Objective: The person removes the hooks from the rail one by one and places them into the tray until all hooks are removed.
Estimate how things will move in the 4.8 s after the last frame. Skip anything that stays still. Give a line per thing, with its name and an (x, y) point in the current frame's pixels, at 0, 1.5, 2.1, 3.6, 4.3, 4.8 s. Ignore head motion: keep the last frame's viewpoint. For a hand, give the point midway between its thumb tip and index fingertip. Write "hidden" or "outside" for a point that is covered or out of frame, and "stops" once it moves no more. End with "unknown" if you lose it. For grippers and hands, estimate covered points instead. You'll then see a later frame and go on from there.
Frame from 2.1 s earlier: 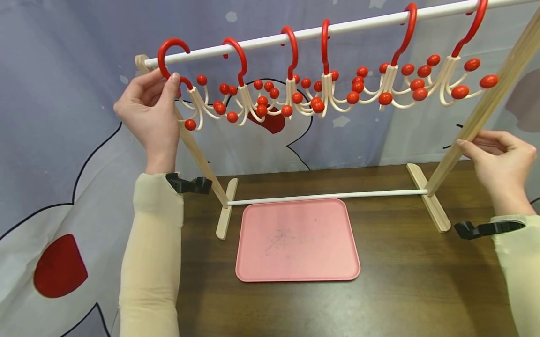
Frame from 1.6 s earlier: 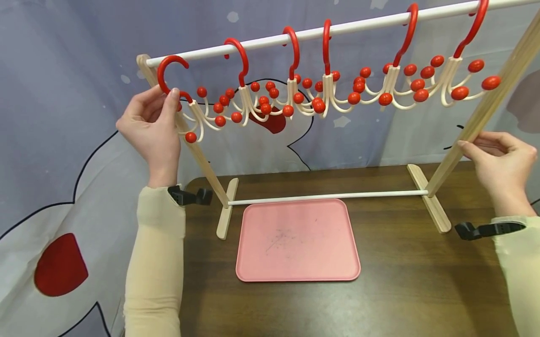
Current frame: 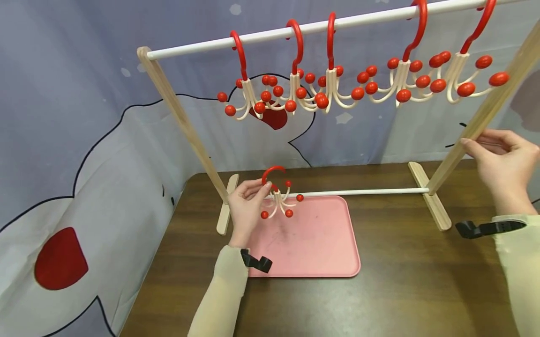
red and cream multi-prong hook: (278, 197) (327, 209) stops
left hand: (264, 182) (317, 194) (316, 191) (239, 65) (231, 57) (229, 56)

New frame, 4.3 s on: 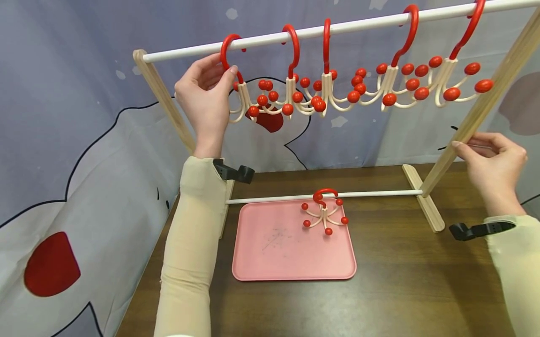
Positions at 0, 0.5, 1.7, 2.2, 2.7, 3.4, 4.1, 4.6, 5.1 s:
red and cream multi-prong hook: (243, 91) (238, 90) (212, 117) (243, 175) (263, 200) (283, 214) (290, 214) stops
left hand: (227, 61) (225, 60) (195, 90) (236, 153) (258, 180) (272, 196) (278, 199) (279, 200) (262, 185)

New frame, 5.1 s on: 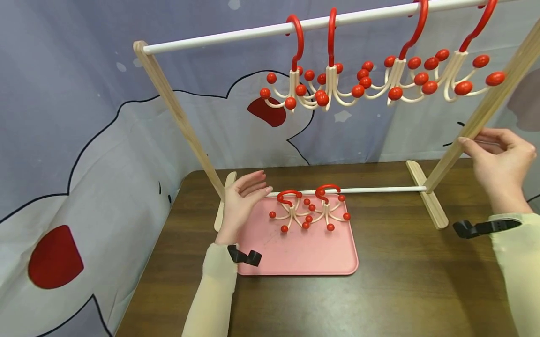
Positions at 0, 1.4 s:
left hand: (264, 181) (277, 70)

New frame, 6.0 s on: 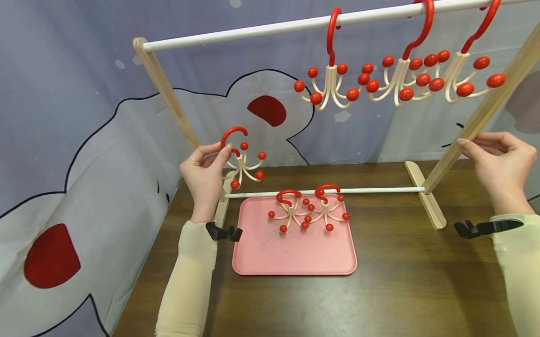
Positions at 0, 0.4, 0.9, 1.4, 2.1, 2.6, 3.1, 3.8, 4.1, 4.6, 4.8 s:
red and cream multi-prong hook: (240, 163) (244, 186) (247, 203) (251, 211) (258, 213) stops
left hand: (226, 146) (233, 171) (236, 188) (239, 196) (248, 198) (248, 197) (246, 197) (236, 161) (245, 141) (277, 91) (295, 73)

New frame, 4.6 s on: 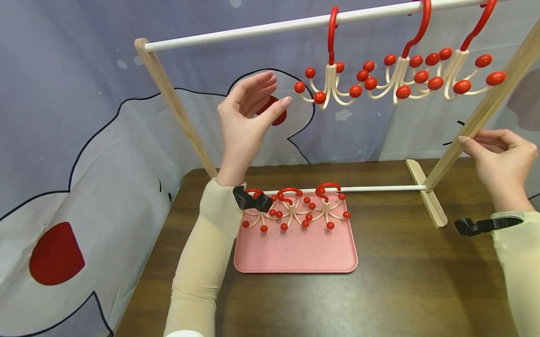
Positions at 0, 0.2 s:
left hand: (277, 90) (294, 72)

